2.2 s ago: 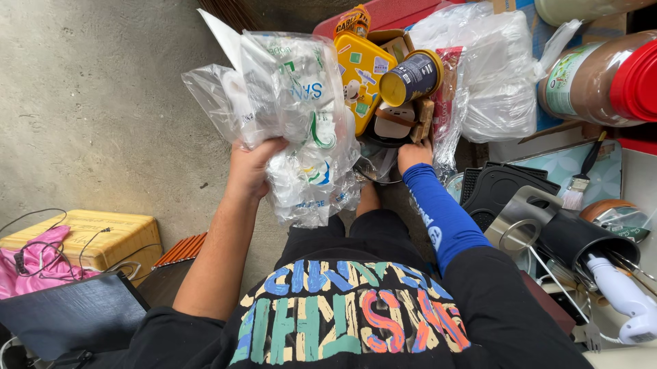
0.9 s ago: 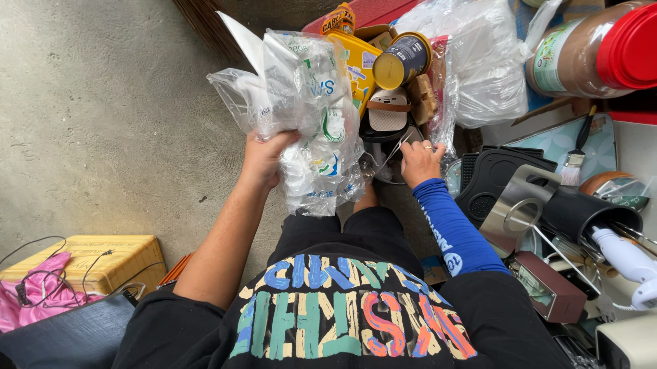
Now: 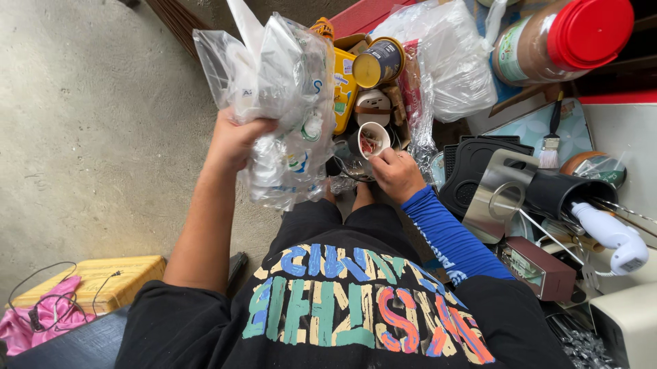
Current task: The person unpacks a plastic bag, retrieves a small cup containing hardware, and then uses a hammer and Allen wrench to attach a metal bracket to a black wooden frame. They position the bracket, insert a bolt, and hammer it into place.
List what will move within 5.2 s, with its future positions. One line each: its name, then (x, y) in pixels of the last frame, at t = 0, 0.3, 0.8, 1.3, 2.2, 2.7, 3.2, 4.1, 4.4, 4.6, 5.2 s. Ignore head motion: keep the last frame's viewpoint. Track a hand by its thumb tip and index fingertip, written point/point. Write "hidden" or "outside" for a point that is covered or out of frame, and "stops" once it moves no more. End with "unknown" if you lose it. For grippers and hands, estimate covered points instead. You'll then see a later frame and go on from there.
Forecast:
bundle of clear plastic bags: (281, 108) (316, 88) (387, 92) (383, 112) (372, 128) stops
black paper cup of hardware: (374, 139) (433, 147) (519, 170) (484, 183) (496, 249) (444, 368) outside outside outside outside outside
left hand: (271, 125)/(269, 105) (301, 116)/(308, 92) (364, 99)/(351, 81) (359, 132)/(317, 115) (490, 259)/(514, 215) (438, 346)/(478, 351) outside outside outside outside outside
right hand: (374, 169)/(371, 160) (435, 174)/(436, 164) (504, 197)/(509, 189) (476, 211)/(480, 205) (498, 288)/(514, 284) outside outside outside outside outside outside

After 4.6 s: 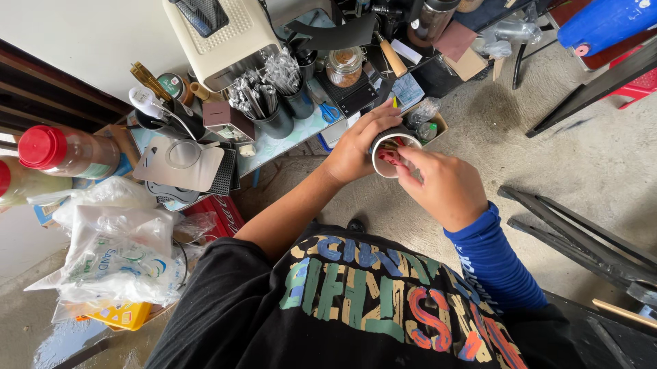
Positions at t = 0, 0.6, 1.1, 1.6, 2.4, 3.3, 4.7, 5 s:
black paper cup of hardware: (395, 154) (399, 156) (408, 155) (387, 162) (387, 150) (404, 186) (385, 159) (389, 157)
pink clothespin: hidden hidden hidden hidden (388, 163) (407, 137) (379, 108) (384, 106)
left hand: (398, 159)/(398, 120) (401, 163)/(403, 122) (408, 170)/(412, 128) (389, 167)/(391, 126) (393, 160)/(387, 116) (398, 193)/(415, 150) (392, 164)/(390, 123) (394, 164)/(396, 122)
right hand: (399, 165)/(400, 150) (406, 171)/(405, 154) (410, 150)/(417, 149) (393, 160)/(396, 157) (402, 181)/(403, 170) (413, 147)/(415, 140) (398, 164)/(397, 146) (413, 162)/(412, 143)

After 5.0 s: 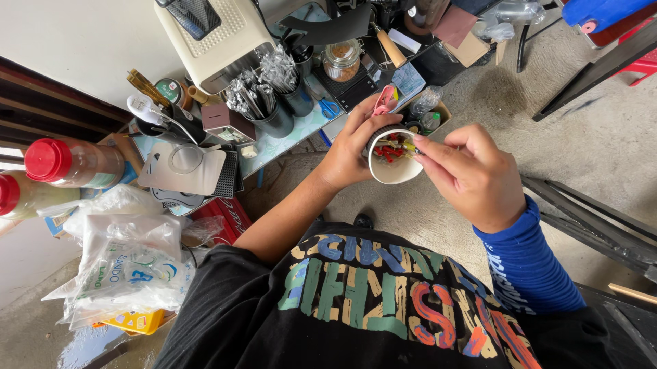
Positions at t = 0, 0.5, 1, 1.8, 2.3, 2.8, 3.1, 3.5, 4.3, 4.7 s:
black paper cup of hardware: (394, 155) (406, 148) (412, 137) (410, 141) (418, 144) (429, 150) (426, 144) (425, 145) (414, 146) (427, 153)
pink clothespin: (385, 100) (384, 97) (380, 90) (375, 95) (383, 97) (397, 102) (394, 95) (394, 96) (381, 97) (410, 98)
left hand: (400, 161)/(399, 116) (408, 151)/(401, 109) (413, 136)/(400, 100) (422, 136)/(399, 107) (426, 140)/(406, 108) (435, 140)/(418, 114) (438, 143)/(417, 111) (436, 143)/(417, 111) (429, 141)/(405, 111) (432, 157)/(427, 116)
right hand: (420, 159)/(418, 139) (404, 165)/(415, 151) (394, 183)/(429, 122) (386, 203)/(419, 133) (394, 194)/(440, 129) (398, 193)/(449, 135) (400, 207)/(437, 139) (395, 224)/(419, 156) (395, 218)/(418, 161) (403, 201)/(425, 153)

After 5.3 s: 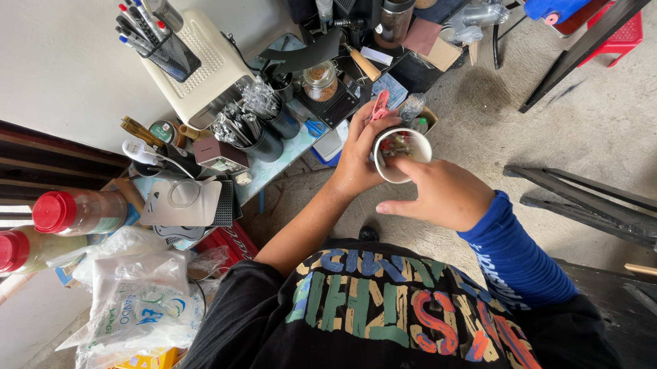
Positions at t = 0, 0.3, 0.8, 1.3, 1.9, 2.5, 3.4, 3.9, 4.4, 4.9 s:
black paper cup of hardware: (401, 154) (399, 147) (400, 145) (403, 145) (393, 145) (397, 151) (380, 158) (375, 157) (331, 182) (239, 209)
pink clothespin: (380, 105) (376, 99) (374, 98) (393, 106) (379, 100) (386, 107) (359, 111) (353, 113) (335, 145) (241, 193)
left hand: (407, 163)/(395, 119) (407, 156)/(392, 113) (404, 157)/(391, 110) (399, 176)/(400, 119) (396, 167)/(390, 117) (399, 174)/(398, 123) (389, 166)/(376, 126) (383, 169)/(369, 125) (361, 195)/(339, 146) (278, 217)/(243, 189)
right hand: (379, 209)/(395, 169) (385, 201)/(396, 147) (391, 196)/(401, 141) (397, 209)/(409, 168) (395, 200)/(390, 134) (400, 203)/(404, 162) (379, 200)/(389, 156) (372, 194)/(377, 152) (363, 206)/(364, 190) (304, 187)/(306, 194)

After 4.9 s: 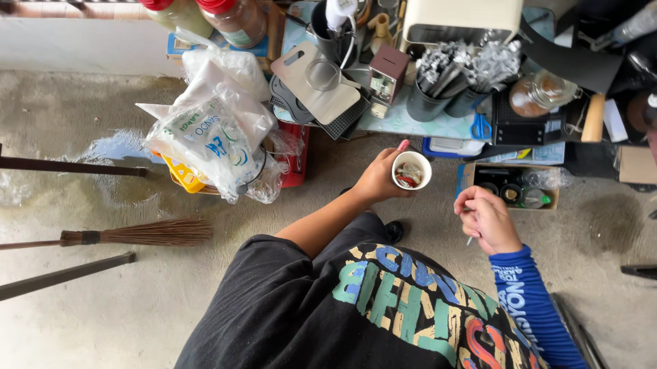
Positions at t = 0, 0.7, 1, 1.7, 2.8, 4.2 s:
black paper cup of hardware: (411, 171) (393, 104) (381, 103) (381, 103) hidden hidden
long silver bolt: (471, 238) hidden hidden hidden outside hidden
left hand: (413, 197)/(408, 143) (364, 112)/(365, 107) (383, 106)/(386, 97) (528, 253)/(522, 269) outside unknown
right hand: (467, 199)/(460, 205) (401, 116)/(403, 128) (404, 122)/(398, 131) (523, 257)/(556, 249) outside unknown

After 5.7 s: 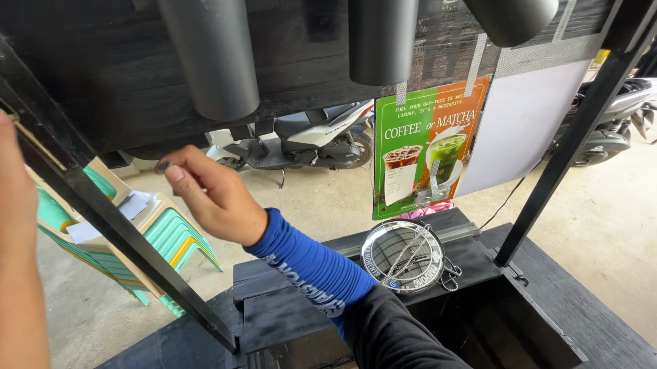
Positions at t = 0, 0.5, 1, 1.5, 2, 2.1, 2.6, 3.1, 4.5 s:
long silver bolt: hidden (83, 156) outside outside outside outside outside outside outside
thin brass-colored metal pin: (39, 147) (39, 147) (39, 147) (10, 85) hidden hidden hidden hidden hidden
left hand: (9, 124)/(40, 131) (95, 160)/(90, 160) outside outside outside outside outside outside outside
right hand: (169, 174)/(160, 174) (114, 166)/(73, 130) (9, 77)/(12, 37) (19, 91)/(52, 109) outside outside outside outside outside/(30, 44)

